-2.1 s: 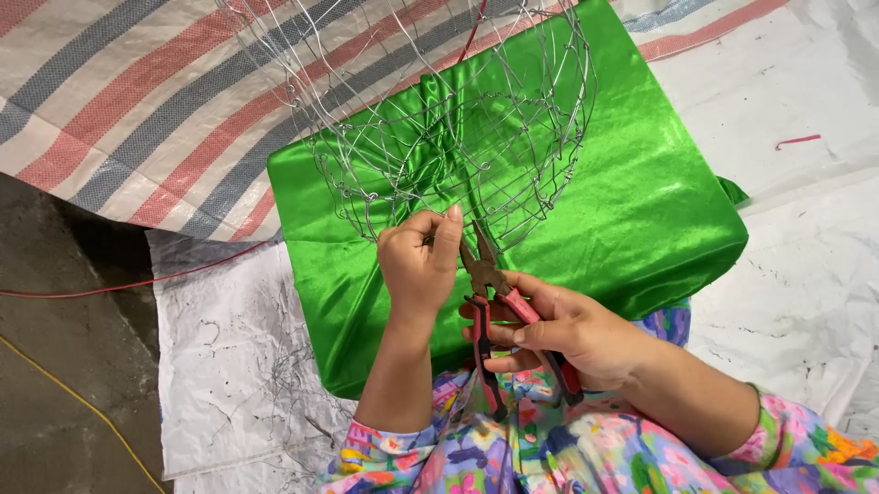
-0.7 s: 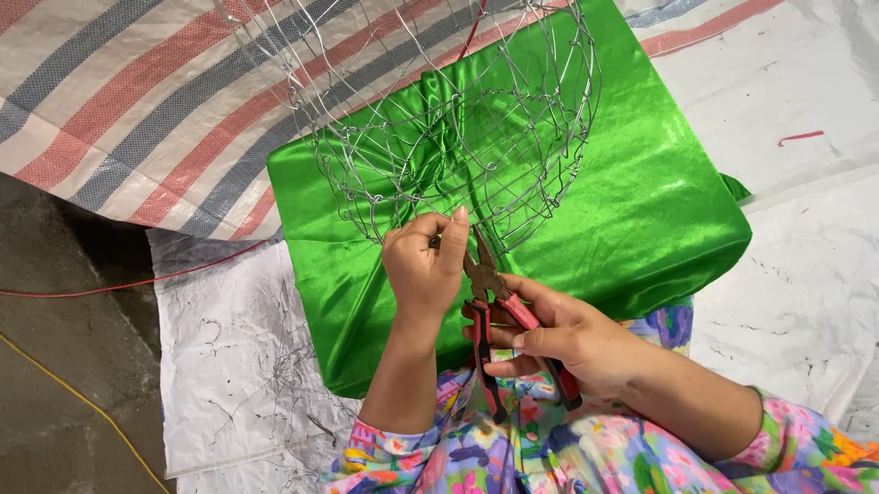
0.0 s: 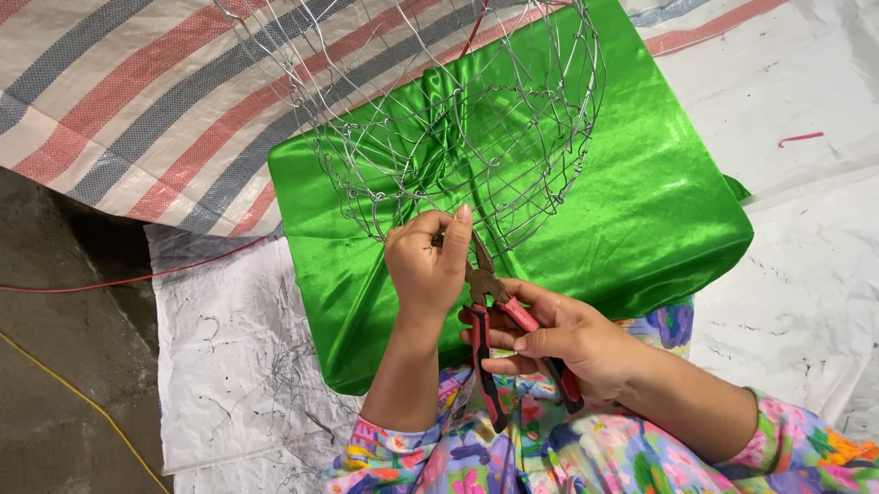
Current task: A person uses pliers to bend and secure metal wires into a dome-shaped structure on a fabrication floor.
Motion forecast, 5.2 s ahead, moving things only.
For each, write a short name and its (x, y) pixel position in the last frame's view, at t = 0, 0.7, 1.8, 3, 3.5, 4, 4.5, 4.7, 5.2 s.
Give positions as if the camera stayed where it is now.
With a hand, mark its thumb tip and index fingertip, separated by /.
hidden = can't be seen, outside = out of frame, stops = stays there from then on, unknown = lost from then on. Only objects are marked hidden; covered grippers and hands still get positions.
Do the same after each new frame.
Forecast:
red and black handled pliers: (505, 320) (513, 321) (515, 321) (621, 269) (610, 260) (650, 260) stops
dome-shaped metal wire frame: (448, 118) (449, 123) (451, 120) (434, 137) (451, 128) (464, 126) (463, 122) (464, 117) (457, 126)
left hand: (467, 214)/(459, 236) (462, 215)/(459, 245) (463, 207)/(468, 243) (438, 232)/(453, 187) (461, 240)/(470, 195) (515, 276)/(502, 221) (535, 288)/(508, 243) (490, 303)/(481, 274) (432, 227)/(350, 188)
right hand: (522, 349)/(484, 289) (534, 348)/(493, 286) (510, 323)/(491, 279) (633, 281)/(592, 258) (597, 276)/(578, 248) (513, 222)/(508, 213) (503, 229)/(497, 224) (515, 238)/(504, 226) (517, 251)/(507, 251)

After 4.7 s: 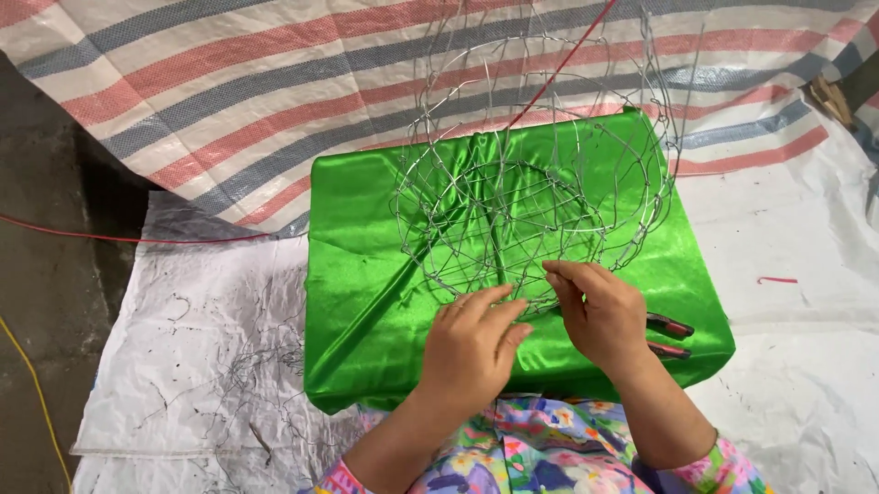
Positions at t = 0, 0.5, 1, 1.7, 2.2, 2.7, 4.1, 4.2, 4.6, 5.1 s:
left hand: (525, 330)/(522, 302) (482, 249)/(420, 194) (467, 236)/(418, 191) (460, 265)/(412, 212) (460, 287)/(421, 226) (418, 219)/(386, 192) (588, 270)/(621, 221) (583, 264)/(618, 217) (559, 228)/(602, 174) (542, 220)/(583, 154)
right hand: (555, 277)/(549, 264) (557, 288)/(546, 286) (557, 291)/(548, 290) (569, 284)/(560, 286) (588, 277)/(578, 274) (569, 286)/(559, 287) (580, 282)/(585, 271) (583, 278)/(584, 275) (579, 258)/(574, 257) (582, 269)/(585, 262)

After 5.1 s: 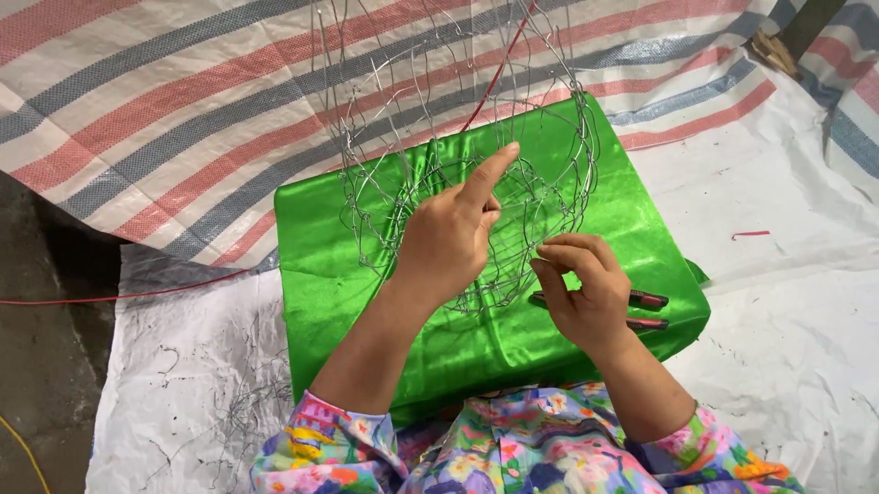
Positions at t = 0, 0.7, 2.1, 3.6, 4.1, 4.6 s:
left hand: (492, 213)/(513, 144) (513, 228)/(500, 230) (505, 234)/(506, 228) (496, 283)/(483, 246) (496, 283)/(491, 276) (498, 296)/(489, 295)
right hand: (539, 255)/(540, 247) (518, 170)/(513, 163) (541, 210)/(527, 190) (497, 188)/(504, 138) (557, 96)/(677, 60) (517, 147)/(524, 119)

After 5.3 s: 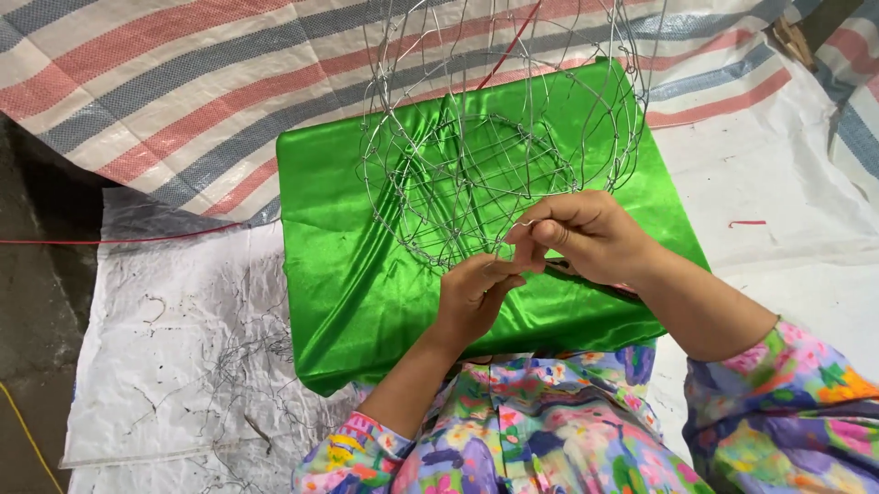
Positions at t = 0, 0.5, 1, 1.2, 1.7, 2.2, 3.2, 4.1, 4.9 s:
left hand: (520, 275)/(523, 267) (525, 267)/(525, 262) (517, 260)/(519, 262) (523, 262)/(525, 256) (521, 257)/(519, 262) (532, 271)/(520, 269) (518, 267)/(510, 269) (523, 227)/(509, 231) (526, 245)/(499, 230)
right hand: (536, 223)/(517, 239) (545, 217)/(520, 231) (539, 212)/(537, 213) (532, 209)/(529, 213) (550, 277)/(551, 264) (522, 282)/(521, 274) (552, 380)/(544, 372) (516, 319)/(516, 314) (540, 328)/(537, 326)

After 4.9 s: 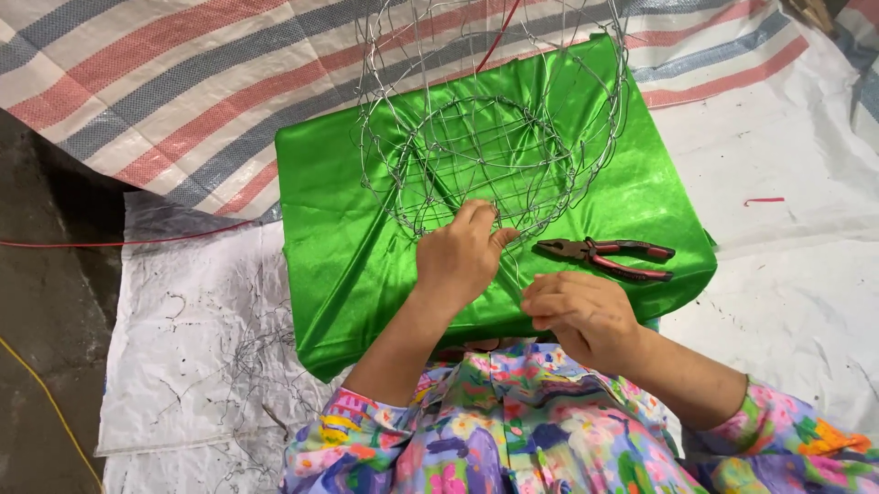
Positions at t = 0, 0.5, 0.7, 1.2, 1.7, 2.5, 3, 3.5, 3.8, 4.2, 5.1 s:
dome-shaped metal wire frame: (492, 121) (494, 124) (493, 116) (501, 116) (503, 121) (507, 122) (510, 123) (505, 113) (512, 108) (501, 105) (516, 126)
left hand: (517, 230)/(491, 216) (505, 222)/(493, 228) (506, 223)/(488, 227) (486, 208)/(485, 226) (501, 224)/(494, 229) (507, 213)/(501, 223) (511, 216)/(526, 212) (527, 203)/(517, 213) (535, 209)/(526, 203) (525, 211)/(526, 215) (374, 299)/(342, 274)
right hand: (525, 311)/(523, 310) (537, 208)/(520, 213) (524, 300)/(489, 259) (503, 256)/(495, 269) (524, 217)/(514, 226) (495, 270)/(489, 287) (524, 140)/(516, 156) (555, 101)/(540, 115) (542, 100)/(527, 102) (521, 63)/(516, 61) (621, 222)/(653, 189)

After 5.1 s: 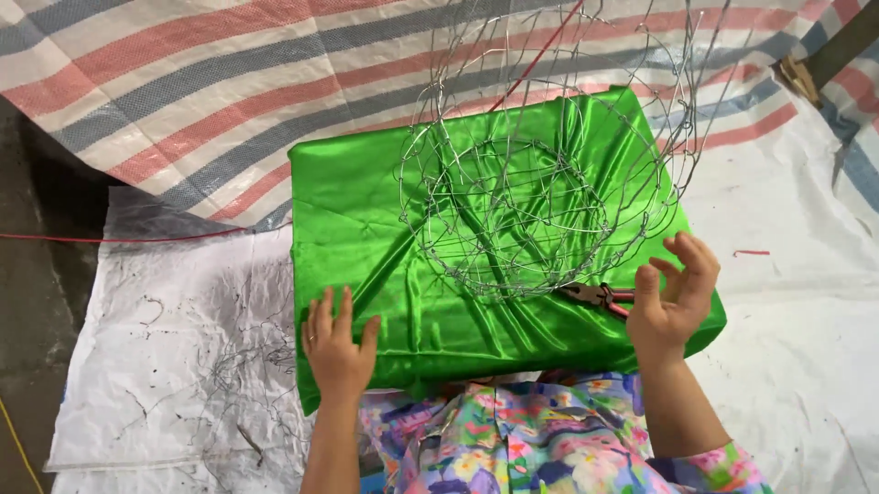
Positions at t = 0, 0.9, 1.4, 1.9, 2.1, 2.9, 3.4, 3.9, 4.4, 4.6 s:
dome-shaped metal wire frame: (547, 162) (546, 158) (554, 126) (513, 153) (506, 153) stops
left hand: (378, 319)/(348, 290) (359, 326)/(328, 302) (353, 317)/(334, 295) (516, 221)/(513, 177) (495, 229)/(518, 178) (497, 232)/(526, 216) (560, 243)/(524, 240) (541, 238)/(529, 233) (537, 233)/(521, 233) (536, 235)/(527, 227)
right hand: (644, 267)/(680, 239) (684, 163)/(639, 197) (741, 109)/(712, 86) (652, 171)/(615, 210) (633, 193)/(599, 217) (566, 232)/(579, 219) (560, 281)/(579, 236) (541, 251)/(547, 229) (539, 227)/(557, 229) (549, 234)/(555, 227)

